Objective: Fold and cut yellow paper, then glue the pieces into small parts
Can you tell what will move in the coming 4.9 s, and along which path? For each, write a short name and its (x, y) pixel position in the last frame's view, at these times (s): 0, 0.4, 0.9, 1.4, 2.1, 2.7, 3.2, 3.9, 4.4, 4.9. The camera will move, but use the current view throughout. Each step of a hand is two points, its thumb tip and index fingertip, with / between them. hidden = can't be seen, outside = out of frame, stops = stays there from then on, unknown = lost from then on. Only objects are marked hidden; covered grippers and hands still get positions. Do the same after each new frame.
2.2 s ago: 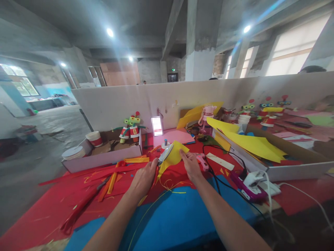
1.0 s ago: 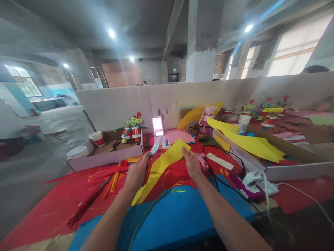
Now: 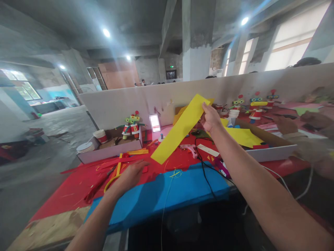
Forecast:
wide yellow paper strip: (180, 130) (180, 129) (180, 140) (172, 145) (164, 151) (165, 152) (165, 152) (166, 152) (174, 148) (168, 147)
thin yellow paper trimmings: (174, 175) (168, 172) hidden hidden hidden hidden hidden hidden hidden hidden
left hand: (143, 167)/(150, 164) (175, 185)/(178, 187) (144, 151)/(151, 145) (166, 155)/(170, 159) (163, 152)/(162, 159) (164, 151)/(165, 157) (163, 152)/(166, 156) (164, 153)/(167, 156) (167, 158)/(167, 158) (156, 149)/(153, 154)
right hand: (203, 102)/(201, 102) (207, 97)/(204, 96) (193, 113)/(190, 114) (183, 128)/(182, 130) (171, 141)/(168, 138) (169, 141)/(166, 139) (170, 141)/(166, 141) (170, 141)/(167, 143) (184, 136)/(182, 137) (178, 138)/(178, 141)

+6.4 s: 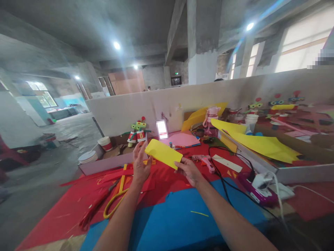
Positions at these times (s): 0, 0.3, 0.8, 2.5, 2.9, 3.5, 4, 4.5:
wide yellow paper strip: (164, 153) (149, 165) (172, 185) (205, 156) (170, 142) (166, 158) (171, 140) (170, 149)
left hand: (152, 156)/(146, 143) (147, 152)/(149, 151) (170, 161)/(171, 159) (164, 163)/(167, 160) (169, 164)/(170, 170) (166, 165)/(166, 166) (166, 161)/(167, 163) (167, 161)/(166, 170)
right hand: (173, 163)/(172, 160) (189, 149)/(179, 162) (172, 164)/(169, 159) (177, 159)/(174, 160) (177, 159)/(179, 159) (175, 164)/(176, 161) (177, 158)/(179, 157) (176, 158)/(177, 162)

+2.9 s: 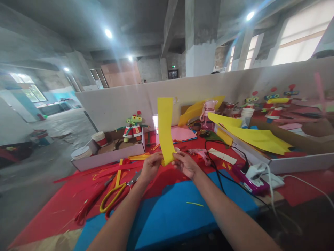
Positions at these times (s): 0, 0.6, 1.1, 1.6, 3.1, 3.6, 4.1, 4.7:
wide yellow paper strip: (165, 136) (162, 152) (167, 135) (166, 143) (170, 150) (167, 142) (171, 144) (172, 145)
left hand: (165, 159)/(166, 164) (162, 159)/(162, 160) (161, 155)/(163, 157) (162, 155)/(162, 164) (166, 159)/(165, 149) (168, 161)/(169, 162) (169, 161)/(168, 165) (172, 164)/(164, 171)
right hand: (173, 153)/(175, 154) (171, 158)/(172, 155) (173, 152)/(175, 151) (172, 152)/(173, 156) (173, 152)/(168, 151) (170, 156)/(166, 154) (177, 147)/(165, 153) (173, 152)/(168, 151)

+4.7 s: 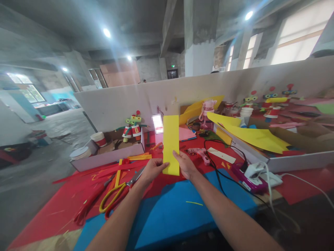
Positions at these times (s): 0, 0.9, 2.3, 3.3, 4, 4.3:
wide yellow paper strip: (171, 145) (169, 172) (172, 158) (173, 145) (159, 156) (164, 168)
left hand: (171, 164)/(163, 171) (157, 156)/(163, 157) (158, 153)/(159, 157) (165, 157)/(162, 162) (150, 149)/(153, 145) (151, 153)/(155, 150)
right hand: (172, 152)/(168, 151) (164, 166)/(162, 167) (173, 152)/(171, 145) (174, 151)/(170, 149) (166, 161)/(164, 166) (164, 165)/(162, 166)

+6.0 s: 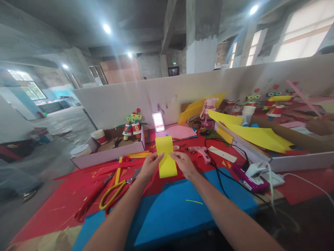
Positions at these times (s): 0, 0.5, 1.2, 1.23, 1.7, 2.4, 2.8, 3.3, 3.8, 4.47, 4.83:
wide yellow paper strip: (166, 156) (169, 168) (166, 168) (166, 165) (164, 159) (165, 157) (160, 151) (151, 145) (151, 142) (145, 146) (128, 147)
left hand: (166, 155)/(169, 155) (170, 163)/(168, 170) (168, 163)/(168, 167) (167, 161)/(167, 165) (165, 157)/(167, 159) (164, 157)/(166, 155) (161, 154)/(163, 151) (154, 150)/(155, 148) (157, 151)/(158, 149) (157, 151)/(157, 151) (145, 152)/(144, 153)
right hand: (170, 153)/(166, 155) (171, 153)/(171, 148) (173, 150)/(171, 148) (172, 151)/(170, 149) (166, 157)/(165, 159) (166, 157)/(165, 158) (167, 156)/(166, 156) (164, 161)/(165, 157) (166, 159)/(171, 160) (172, 150)/(172, 152) (178, 206)/(171, 186)

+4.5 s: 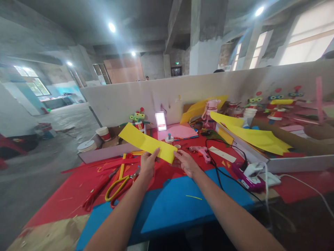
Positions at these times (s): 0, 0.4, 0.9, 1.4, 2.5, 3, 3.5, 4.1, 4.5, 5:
wide yellow paper strip: (148, 144) (132, 143) (149, 151) (169, 168) (166, 161) (170, 160) (181, 148) (181, 147) (175, 153) (172, 156)
left hand: (160, 148)/(159, 149) (148, 149)/(147, 150) (159, 156)/(160, 156) (168, 179)/(170, 174) (164, 163)/(163, 167) (166, 164)/(164, 167) (153, 151)/(156, 153) (159, 156)/(158, 161) (159, 157)/(160, 157) (161, 159)/(162, 158)
right hand: (174, 148)/(174, 151) (179, 201)/(172, 181) (176, 160)/(172, 158) (171, 180)/(169, 180) (165, 164)/(168, 172) (167, 164)/(168, 168) (174, 153)/(176, 161) (175, 152)/(177, 161) (170, 160)/(170, 163) (169, 163)/(167, 165)

